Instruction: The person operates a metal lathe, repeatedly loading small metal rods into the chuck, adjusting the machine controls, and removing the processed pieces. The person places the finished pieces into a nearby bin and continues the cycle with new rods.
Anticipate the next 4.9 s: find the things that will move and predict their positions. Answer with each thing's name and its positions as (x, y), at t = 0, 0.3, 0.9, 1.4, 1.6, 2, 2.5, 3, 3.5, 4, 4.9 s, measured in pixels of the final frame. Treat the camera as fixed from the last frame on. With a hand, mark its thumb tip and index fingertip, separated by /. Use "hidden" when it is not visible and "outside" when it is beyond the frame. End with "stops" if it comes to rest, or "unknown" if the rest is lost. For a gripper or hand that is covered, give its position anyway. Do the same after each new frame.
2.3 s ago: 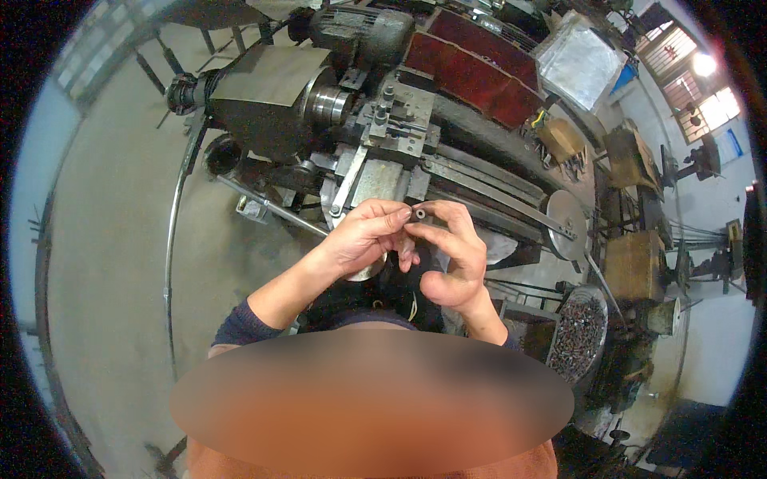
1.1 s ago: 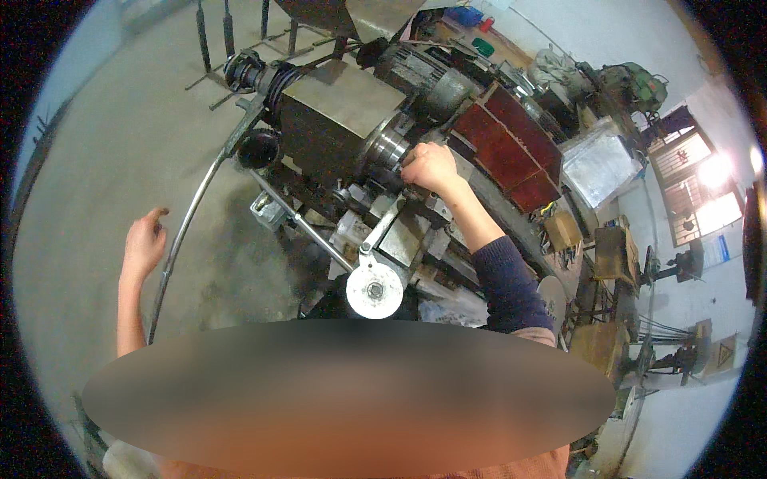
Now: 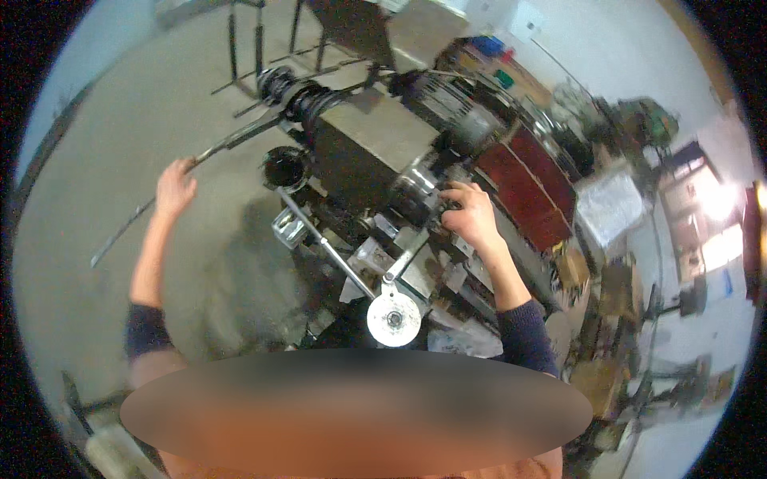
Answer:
long curved steel clamping lever: (174, 182) (211, 172) stops
steel feed lever with bright disc: (336, 255) (336, 255) (336, 255) (334, 264) (334, 263) (325, 257) (305, 303) (315, 297) stops
steel feed lever with large grey disc: (574, 376) (574, 376) (560, 380) (544, 389) (543, 389) (554, 385) (545, 390) (541, 392) (548, 385) (561, 382) (566, 379)
steel tool slide with tool posts: (464, 217) (464, 217) (464, 217) (461, 218) (460, 217) (460, 218) (461, 232) (461, 226) (460, 228) (454, 230) (454, 230)
left hand: (184, 182)/(186, 168) (280, 228)/(277, 219) (267, 195)/(264, 200) (296, 201)/(293, 200) (295, 200)/(293, 201) (272, 190)/(268, 189) (213, 268)/(208, 270) (220, 252)/(218, 251) (218, 255)/(214, 255) (225, 243)/(220, 240) (284, 219)/(280, 214)
right hand: (450, 217)/(446, 197) (527, 312)/(531, 293) (556, 393)/(563, 389) (534, 409)/(538, 411) (533, 408)/(537, 411) (553, 397)/(557, 401) (537, 415)/(539, 422) (529, 416)/(532, 423) (541, 399)/(552, 398) (561, 387)/(572, 383) (552, 308)/(555, 293)

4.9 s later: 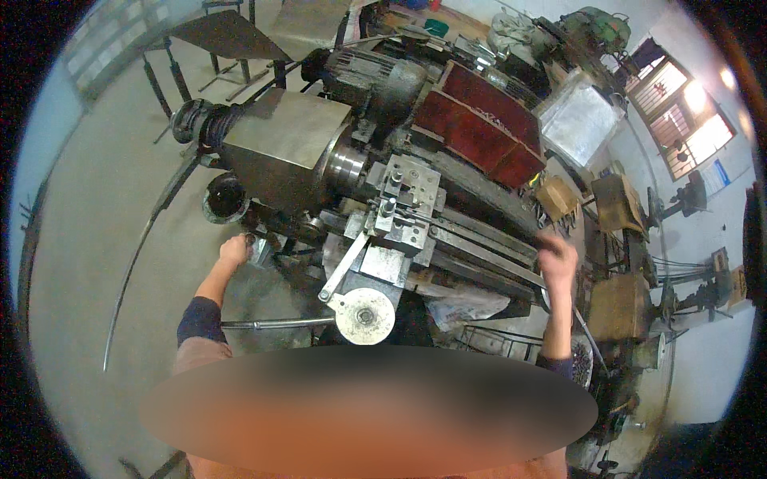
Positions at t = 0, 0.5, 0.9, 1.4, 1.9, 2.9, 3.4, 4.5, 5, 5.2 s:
small hollow metal rod: hidden hidden hidden hidden hidden hidden hidden (462, 384) (420, 333) (385, 295)
long curved steel clamping lever: (149, 228) (137, 251) (166, 235) (176, 257) (185, 226) (162, 230) (159, 234) (138, 233) stops
left hand: (246, 246)/(241, 242) (123, 253)/(122, 260) (158, 286)/(150, 299) (183, 306)/(170, 312) (187, 281)/(179, 282) (172, 251)/(167, 259) (173, 248)/(166, 249) (453, 372)/(452, 386) (417, 326)/(409, 335) (386, 282)/(381, 294)
right hand: (540, 255)/(539, 238) (367, 183)/(369, 172) (367, 179)/(372, 171) (372, 178)/(380, 170) (461, 141)/(465, 137) (485, 386)/(488, 385) (486, 384)/(494, 381) (450, 430)/(456, 391) (422, 365)/(417, 343) (409, 316)/(389, 300)

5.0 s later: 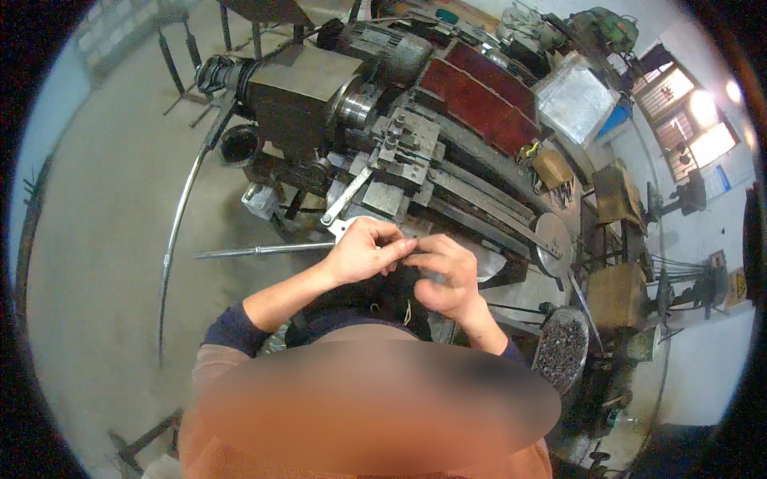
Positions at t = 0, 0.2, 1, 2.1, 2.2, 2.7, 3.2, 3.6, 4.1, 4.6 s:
small hollow metal rod: (416, 249) (384, 206) hidden hidden hidden hidden hidden hidden hidden hidden
steel feed lever with large grey disc: (574, 283) (574, 283) (574, 283) (574, 283) (574, 283) (577, 280) (573, 298) (560, 302) (559, 302) (572, 298)
left hand: (413, 242)/(405, 255) (385, 192)/(380, 209) (164, 224)/(160, 222) (179, 174)/(175, 168) (227, 184)/(220, 178) (229, 201)/(230, 193) (205, 250)/(200, 260) (195, 232)/(194, 241) (196, 224)/(196, 232) (198, 239)/(199, 241)
right hand: (417, 282)/(412, 258) (405, 228)/(387, 210) (383, 130)/(380, 123) (425, 123)/(417, 111) (469, 150)/(463, 135) (575, 287)/(581, 279) (575, 319)/(581, 314) (555, 333)/(560, 332) (553, 331)/(559, 335) (574, 317)/(579, 321)

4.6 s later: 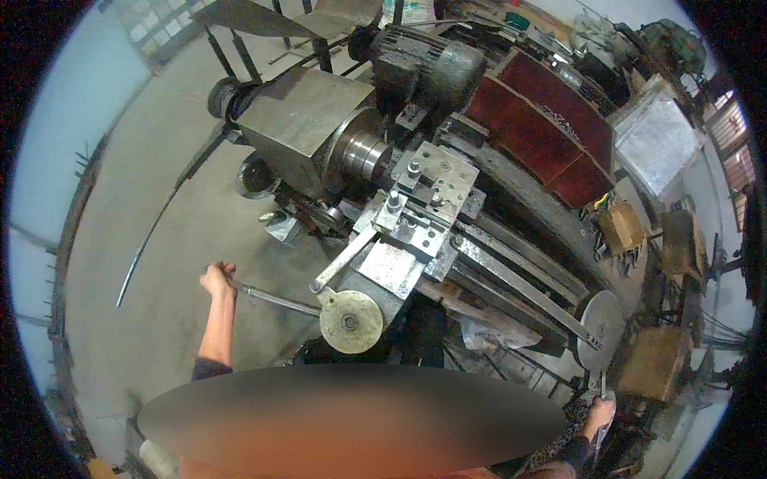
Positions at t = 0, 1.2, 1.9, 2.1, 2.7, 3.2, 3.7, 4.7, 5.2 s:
long curved steel clamping lever: (164, 207) (164, 207) (164, 207) (164, 207) (164, 207) (165, 220) (205, 208) (188, 205) (188, 207)
steel feed lever with bright disc: (276, 299) (293, 269) stops
left hand: (217, 262)/(219, 263) (263, 200)/(264, 200) (274, 226)/(270, 226) (291, 226)/(287, 226) (278, 230)/(275, 222) (164, 222)/(163, 233) (204, 257)/(198, 262) (196, 215)/(197, 220) (199, 215)/(197, 219)
right hand: (599, 399)/(603, 403) (608, 389)/(611, 395) (543, 393)/(552, 390) (552, 380)/(562, 371) (464, 260)/(466, 231) (382, 187)/(388, 177) (454, 153)/(462, 145) (482, 406)/(493, 398) (483, 402)/(493, 395)

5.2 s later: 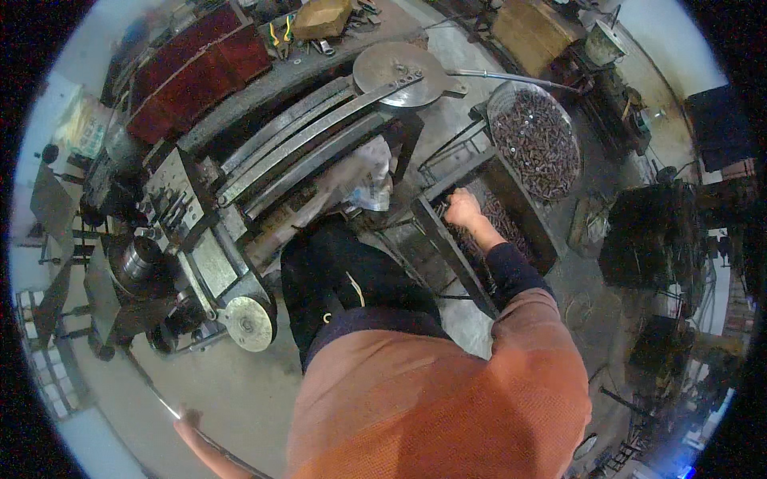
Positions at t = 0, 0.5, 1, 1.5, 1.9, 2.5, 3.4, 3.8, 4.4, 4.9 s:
small hollow metal rod: hidden (460, 193) (255, 268) (236, 278) (157, 267) hidden hidden hidden hidden hidden
long curved steel clamping lever: (168, 407) (164, 401) (179, 434) (179, 434) (179, 434) (191, 425) (163, 422) stops
steel feed lever with large grey disc: (467, 73) (467, 73) (467, 73) (467, 73) (467, 73) (467, 73) (467, 73) (467, 73) (483, 84) (470, 102)
steel tool slide with tool posts: (177, 201) (177, 201) (177, 201) (177, 201) (177, 201) (177, 201) (177, 201) (177, 201) (192, 190) (192, 187)
left hand: (178, 402)/(183, 405) (176, 405)/(167, 406) (238, 272)/(264, 276) (229, 282)/(243, 281) (156, 341)/(160, 333) (225, 433)/(224, 438) (185, 390)/(180, 388) (200, 353)/(198, 350) (174, 338)/(179, 338) (179, 337)/(181, 338)
right hand: (449, 214)/(448, 200) (460, 216)/(459, 191) (315, 324)/(269, 269) (268, 300)/(235, 287) (173, 266)/(162, 263) (167, 233)/(162, 227) (184, 210)/(162, 205) (409, 97)/(399, 83) (497, 98)/(500, 88) (491, 121)/(500, 115)

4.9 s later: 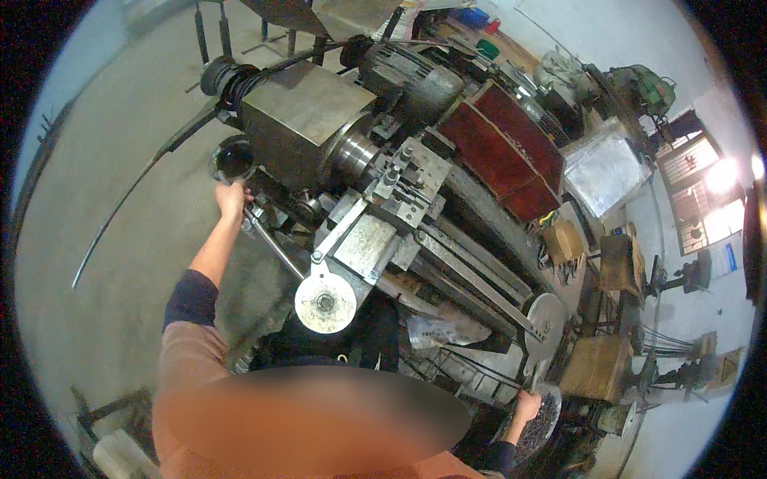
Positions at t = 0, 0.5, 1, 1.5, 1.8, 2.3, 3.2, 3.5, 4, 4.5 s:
long curved steel clamping lever: (141, 175) (141, 175) (141, 175) (141, 175) (141, 175) (141, 175) (141, 175) (139, 171) (166, 161) (179, 175)
steel feed lever with bright disc: (273, 245) (252, 262) (244, 281) stops
steel feed lever with large grey disc: (533, 374) (547, 370) (534, 372) (541, 370) (558, 362) stops
left hand: (242, 182)/(241, 183) (191, 211)/(192, 216) (179, 250)/(174, 247) (176, 250)/(175, 250) (171, 249)/(169, 248) (241, 207)/(233, 202) (224, 183)/(220, 174) (136, 174)/(130, 184) (146, 201)/(134, 211) (167, 234)/(158, 233)
right hand: (524, 392)/(530, 395) (542, 382)/(548, 387) (525, 396)/(528, 402) (533, 384)/(543, 384) (557, 367)/(562, 370) (517, 394)/(533, 390) (394, 180)/(394, 162) (369, 165)/(378, 157) (369, 167)/(377, 160) (389, 159)/(395, 156)

